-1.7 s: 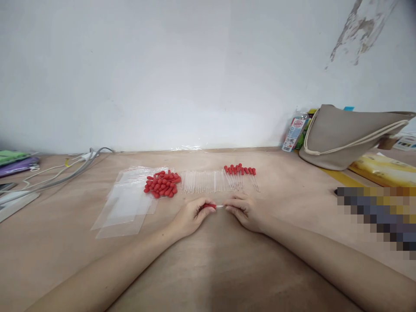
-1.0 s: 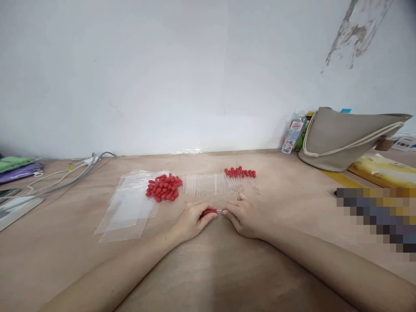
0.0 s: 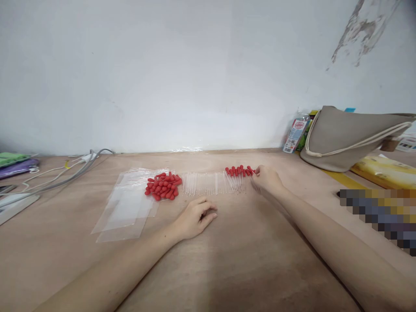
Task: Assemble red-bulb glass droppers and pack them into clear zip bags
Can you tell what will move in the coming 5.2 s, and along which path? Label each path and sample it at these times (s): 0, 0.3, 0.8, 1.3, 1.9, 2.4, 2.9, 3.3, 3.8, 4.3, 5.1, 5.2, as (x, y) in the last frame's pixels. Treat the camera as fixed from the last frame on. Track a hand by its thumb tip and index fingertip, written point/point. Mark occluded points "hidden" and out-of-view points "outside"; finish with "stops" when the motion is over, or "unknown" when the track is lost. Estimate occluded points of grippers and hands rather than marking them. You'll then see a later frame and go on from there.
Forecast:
red rubber bulb: hidden hidden hidden hidden hidden hidden hidden hidden (174, 181) (209, 200) stops
clear glass dropper tube: hidden hidden hidden hidden hidden hidden hidden (235, 181) (228, 197) (228, 198) (223, 204) (221, 205)
left hand: (215, 214)/(219, 212) (215, 215)/(219, 213) (215, 214)/(218, 213) (215, 214)/(219, 212) (215, 214)/(219, 212) (215, 214)/(219, 213) (203, 198)/(203, 197) (177, 184)/(174, 183) (177, 177)/(173, 184) (208, 198)/(207, 193) (218, 209)/(218, 204) (216, 208)/(217, 207)
right hand: (256, 175)/(256, 175) (253, 176)/(257, 175) (249, 175)/(250, 175) (250, 177)/(249, 177) (247, 179)/(247, 183) (248, 181)/(249, 183) (254, 195)/(258, 194) (242, 186)/(242, 188) (235, 204)/(228, 199) (236, 203)/(231, 202) (230, 209)/(227, 210) (229, 210)/(225, 211)

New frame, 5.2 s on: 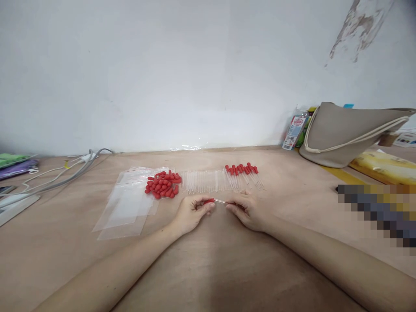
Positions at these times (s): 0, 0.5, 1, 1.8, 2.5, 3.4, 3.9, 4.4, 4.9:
red rubber bulb: (209, 200) (211, 211) (210, 207) (249, 159) (249, 165) hidden hidden hidden hidden
clear glass dropper tube: (222, 202) (224, 209) (221, 207) (257, 169) hidden hidden hidden hidden hidden
red rubber bulb: hidden hidden hidden hidden hidden hidden (175, 171) (172, 167) (207, 198)
clear glass dropper tube: hidden hidden hidden hidden hidden (232, 175) (228, 194) stops
left hand: (217, 205)/(218, 204) (216, 213)/(219, 213) (215, 210)/(218, 209) (208, 208)/(214, 204) (209, 208)/(214, 205) (180, 173)/(180, 171) (183, 175)/(179, 170) (177, 170)/(176, 167) (209, 203)/(213, 200)
right hand: (230, 207)/(226, 209) (232, 209)/(228, 212) (226, 206)/(229, 212) (254, 168)/(255, 173) (244, 178)/(245, 181) (240, 182)/(240, 184) (239, 199)/(229, 190) (239, 199)/(231, 197) (237, 198)/(229, 194)

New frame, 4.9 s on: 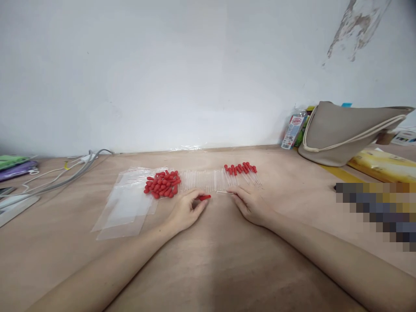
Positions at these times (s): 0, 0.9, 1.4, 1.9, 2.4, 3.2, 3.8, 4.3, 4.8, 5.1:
red rubber bulb: (205, 198) (209, 206) (208, 207) (207, 208) (204, 197) (242, 164) hidden hidden hidden hidden
clear glass dropper tube: (224, 192) (219, 206) (220, 206) (217, 207) (216, 199) hidden hidden hidden hidden hidden
clear glass dropper tube: hidden hidden hidden hidden hidden hidden hidden (242, 161) (231, 188) (228, 188)
left hand: (207, 203)/(211, 200) (211, 208)/(213, 210) (212, 209)/(212, 209) (211, 209)/(212, 210) (205, 202)/(205, 187) (206, 206)/(209, 200) (206, 205)/(209, 202) (205, 205)/(209, 202) (182, 176)/(181, 176) (176, 172)/(172, 172)
right hand: (234, 198)/(227, 193) (227, 206)/(221, 205) (227, 206)/(227, 211) (221, 207)/(226, 214) (219, 200)/(220, 204) (236, 173)/(242, 179) (239, 179)/(241, 183) (242, 165)/(244, 166) (237, 193)/(232, 191) (236, 194)/(231, 193)

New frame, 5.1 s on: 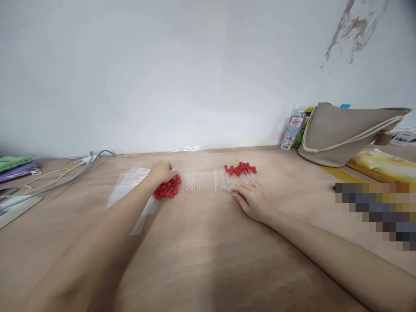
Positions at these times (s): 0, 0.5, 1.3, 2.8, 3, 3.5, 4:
red rubber bulb: hidden (180, 168) (206, 201) (212, 207) (241, 167) (239, 166) hidden
clear glass dropper tube: (228, 188) (229, 189) (219, 201) (223, 207) (249, 173) hidden hidden
left hand: (176, 172)/(173, 172) (178, 168)/(179, 165) (212, 205)/(211, 201) (211, 211)/(212, 197) (208, 210)/(208, 200) (208, 209)/(209, 205) (208, 209)/(210, 205)
right hand: (236, 194)/(231, 193) (236, 194)/(232, 194) (227, 206)/(223, 205) (226, 205)/(228, 212) (242, 172)/(243, 178) (240, 170)/(247, 175) (239, 175)/(240, 177)

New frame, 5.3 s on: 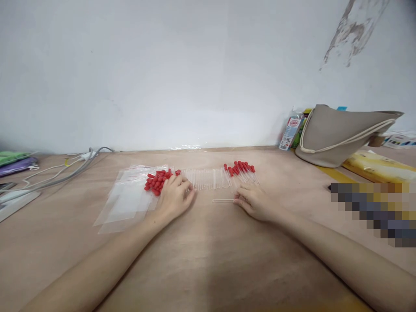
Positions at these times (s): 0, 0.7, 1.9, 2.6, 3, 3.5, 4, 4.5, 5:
red rubber bulb: hidden (176, 175) (206, 203) (207, 211) (209, 204) (241, 161) hidden hidden hidden
clear glass dropper tube: (224, 200) (220, 203) (218, 203) (217, 209) (220, 205) (247, 167) hidden hidden hidden
left hand: (194, 190)/(192, 191) (183, 175)/(183, 174) (210, 205)/(214, 204) (212, 213)/(213, 212) (211, 212)/(213, 193) (210, 210)/(212, 205) stops
right hand: (237, 201)/(238, 202) (228, 203)/(229, 205) (225, 204)/(220, 206) (221, 208)/(224, 215) (226, 206)/(225, 211) (245, 165)/(245, 166) (234, 172)/(237, 176) (234, 172)/(237, 179) (235, 177)/(238, 182)

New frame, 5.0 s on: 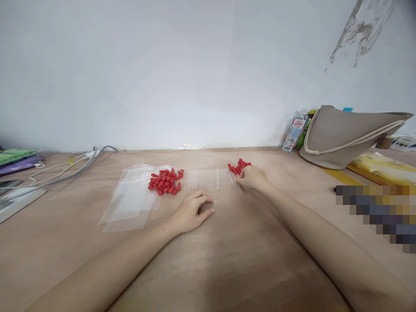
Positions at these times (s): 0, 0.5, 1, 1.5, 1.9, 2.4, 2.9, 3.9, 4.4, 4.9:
red rubber bulb: hidden (180, 172) (179, 165) (179, 159) (205, 197) (206, 200) (208, 206) (206, 203) (206, 208) (207, 209)
clear glass dropper tube: hidden hidden (237, 173) (229, 186) (222, 195) (219, 201) (219, 206) (219, 202) (220, 207) (218, 208)
left hand: (213, 210)/(215, 204) (201, 190)/(200, 187) (186, 169)/(181, 171) (182, 161)/(182, 159) (206, 198)/(201, 197) (210, 202)/(213, 199) (212, 209)/(216, 208) (211, 206)/(213, 202) (213, 210)/(215, 209) (214, 212)/(216, 213)
right hand: (238, 177)/(241, 183) (236, 180)/(240, 184) (238, 174)/(241, 178) (236, 192)/(231, 188) (231, 200)/(227, 200) (228, 204)/(226, 205) (227, 208)/(224, 211) (227, 205)/(224, 205) (226, 207)/(228, 213) (222, 208)/(227, 215)

